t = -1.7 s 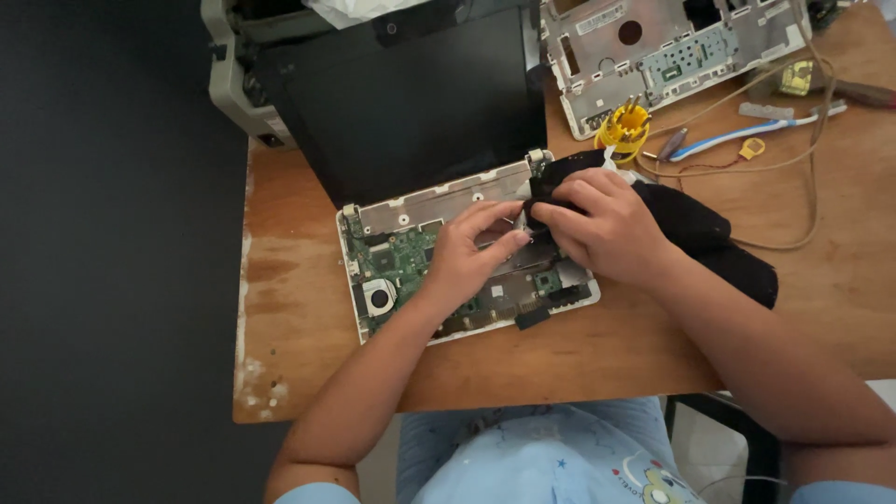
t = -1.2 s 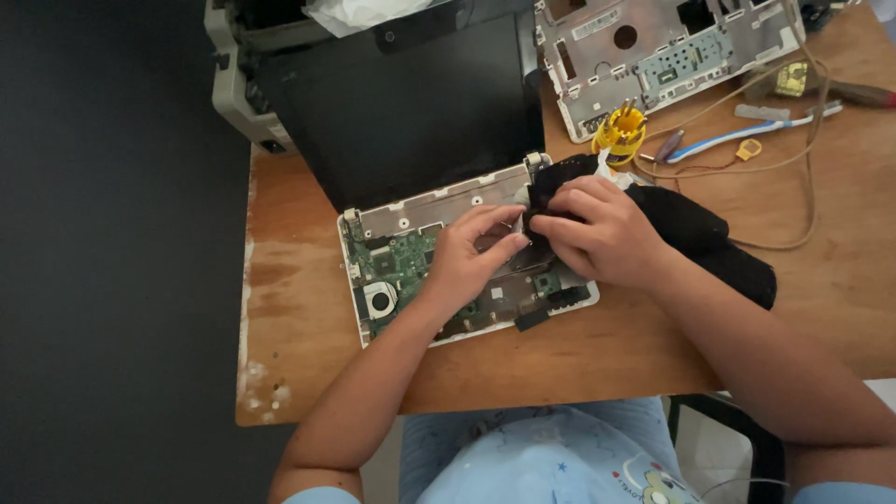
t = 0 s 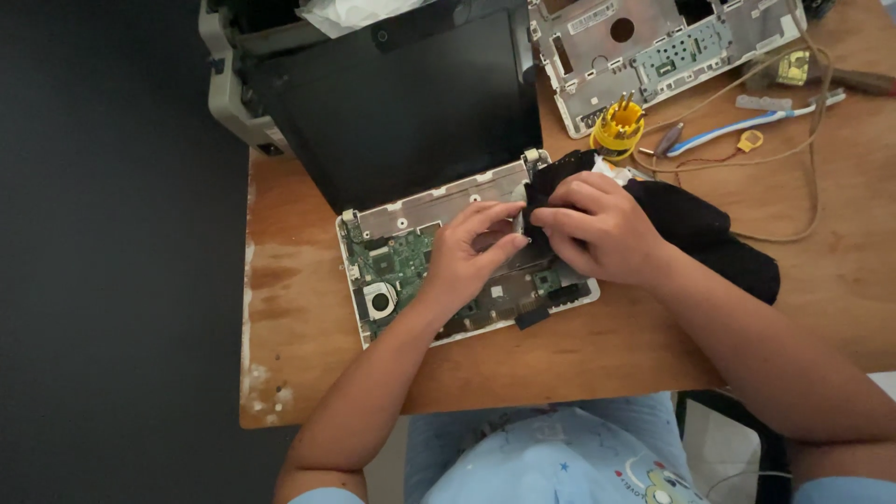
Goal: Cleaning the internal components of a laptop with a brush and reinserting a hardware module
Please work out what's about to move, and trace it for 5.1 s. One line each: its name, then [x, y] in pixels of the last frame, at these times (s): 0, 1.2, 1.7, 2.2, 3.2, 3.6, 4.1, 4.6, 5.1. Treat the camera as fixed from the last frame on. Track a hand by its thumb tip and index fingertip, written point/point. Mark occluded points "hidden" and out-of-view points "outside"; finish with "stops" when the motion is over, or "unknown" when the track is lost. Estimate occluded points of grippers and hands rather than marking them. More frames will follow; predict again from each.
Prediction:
small wireless card module: [519, 221] [503, 213] [495, 206] [501, 204] [506, 217] [507, 216] [515, 226] [521, 223] [500, 220]
left hand: [523, 237]/[521, 203] [495, 209]/[505, 191] [488, 206]/[492, 191] [502, 216]/[499, 186] [521, 236]/[513, 203] [523, 236]/[513, 194] [527, 243]/[515, 210] [528, 245]/[520, 215] [509, 223]/[512, 191]
right hand: [545, 220]/[537, 220] [549, 207]/[538, 201] [534, 235]/[524, 233] [535, 229]/[521, 226] [547, 213]/[524, 201] [527, 235]/[516, 206] [542, 221]/[522, 218] [549, 208]/[529, 204] [533, 231]/[517, 222]

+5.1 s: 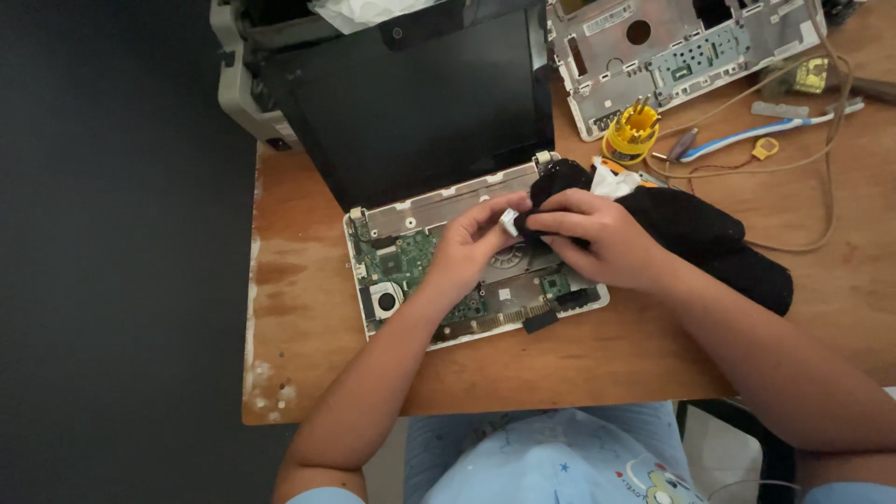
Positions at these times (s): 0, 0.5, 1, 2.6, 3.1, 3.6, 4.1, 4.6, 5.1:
small wireless card module: [510, 221] [516, 218] [514, 217] [497, 205] [493, 196] [517, 208] stops
black cloth: [676, 232] [676, 230] [676, 232] hidden [738, 164] stops
wooden-handled brush: hidden hidden hidden [595, 245] [574, 224] [548, 210] [568, 189] [558, 208] [565, 201]
left hand: [519, 225]/[523, 192] [520, 234]/[522, 183] [521, 233]/[518, 177] [494, 210]/[506, 180] [487, 211]/[491, 170] [515, 220]/[516, 177] [517, 222]/[514, 179] [515, 217]/[513, 175] [522, 223]/[518, 182]

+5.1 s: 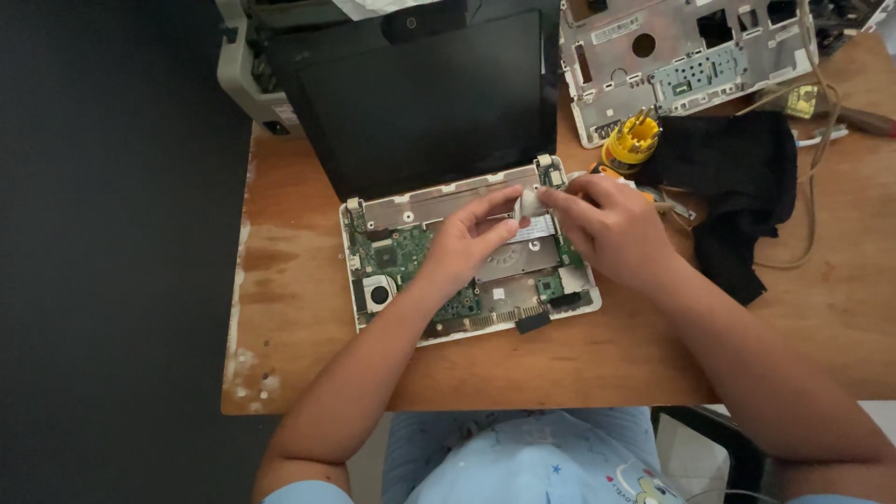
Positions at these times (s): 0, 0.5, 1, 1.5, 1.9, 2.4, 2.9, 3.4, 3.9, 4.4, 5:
small wireless card module: [519, 207] [514, 204] [510, 204] [510, 209] [512, 220] [510, 222] [504, 225] [536, 250] [570, 278] [573, 279] [512, 199]
wooden-handled brush: [566, 204] [561, 206] [562, 206] [579, 192] [565, 211] [556, 219] [563, 216] [559, 216] [605, 174] [589, 182] [618, 190]
left hand: [520, 224]/[519, 184] [518, 225]/[515, 182] [514, 220]/[509, 179] [500, 215]/[511, 186] [502, 223]/[520, 196] [503, 227]/[524, 193] [498, 237]/[524, 195] [488, 204]/[527, 192] [544, 265]/[556, 234] [570, 292]/[574, 281] [495, 205]/[507, 193]
right hand: [560, 205]/[545, 194] [555, 212]/[539, 197] [556, 208]/[543, 196] [578, 199]/[561, 182] [563, 213]/[544, 201] [551, 223]/[533, 209] [555, 222]/[538, 208] [549, 222]/[534, 209] [598, 173]/[588, 148] [582, 184]/[575, 160] [617, 162]/[607, 149]

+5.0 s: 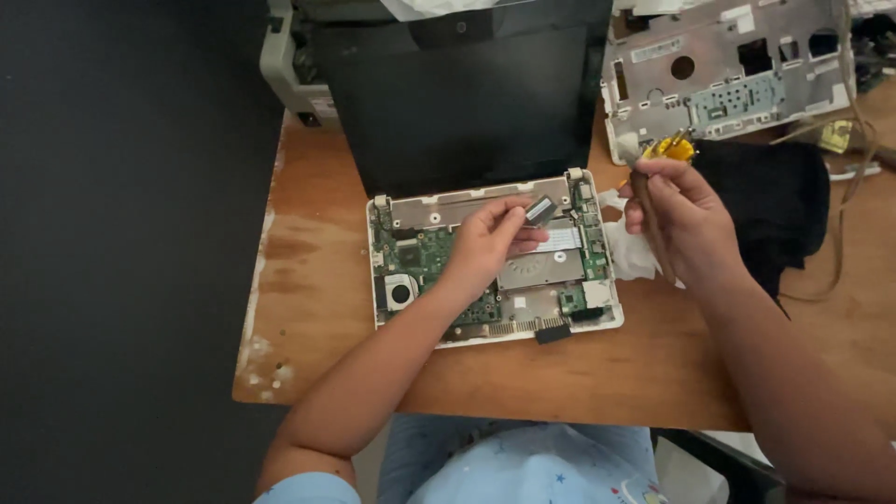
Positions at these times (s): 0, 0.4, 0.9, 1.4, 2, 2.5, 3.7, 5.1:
wooden-handled brush: [650, 210] [647, 228] [630, 246] [637, 239] [615, 250] [612, 272] [629, 256] [628, 259]
left hand: [523, 214]/[535, 204] [520, 212]/[533, 196] [532, 217]/[534, 195] [532, 217]/[534, 194] [538, 221]/[538, 201] [527, 214]/[526, 197] [522, 217]/[530, 200] [543, 223]/[540, 198]
right hand: [651, 181]/[642, 168] [605, 229]/[607, 185] [583, 231]/[576, 209] [595, 227]/[588, 204] [582, 236]/[573, 213] [573, 260]/[557, 240] [601, 241]/[575, 211] [593, 250]/[572, 225]

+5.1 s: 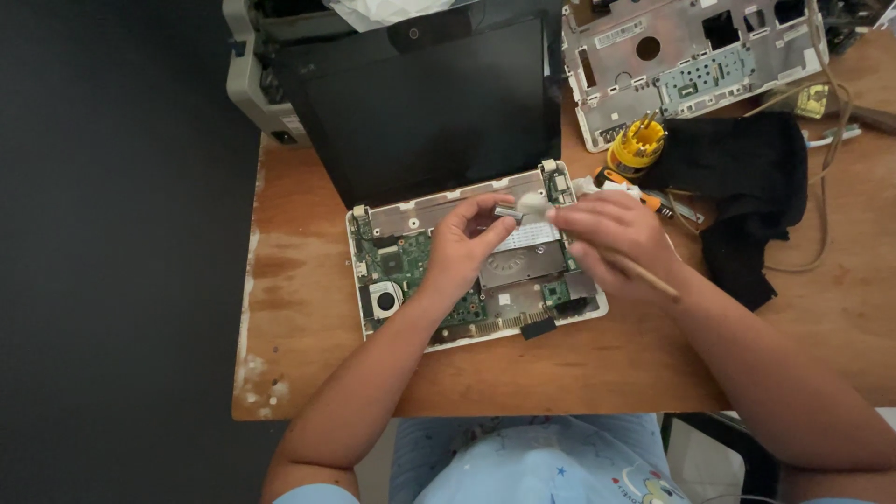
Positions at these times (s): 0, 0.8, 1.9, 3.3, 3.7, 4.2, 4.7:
small wireless card module: [508, 211] [510, 205] [534, 190] hidden hidden hidden hidden
wooden-handled brush: [601, 249] [649, 178] [652, 181] [645, 184] stops
left hand: [520, 219]/[515, 194] [497, 209]/[508, 191] [552, 193]/[549, 187] [553, 188]/[553, 188] [550, 191]/[555, 183] [544, 189]/[555, 185] [541, 197]/[557, 190]
right hand: [565, 243]/[543, 220] [627, 163]/[616, 139] [627, 160]/[616, 139] [615, 161]/[599, 147] stops

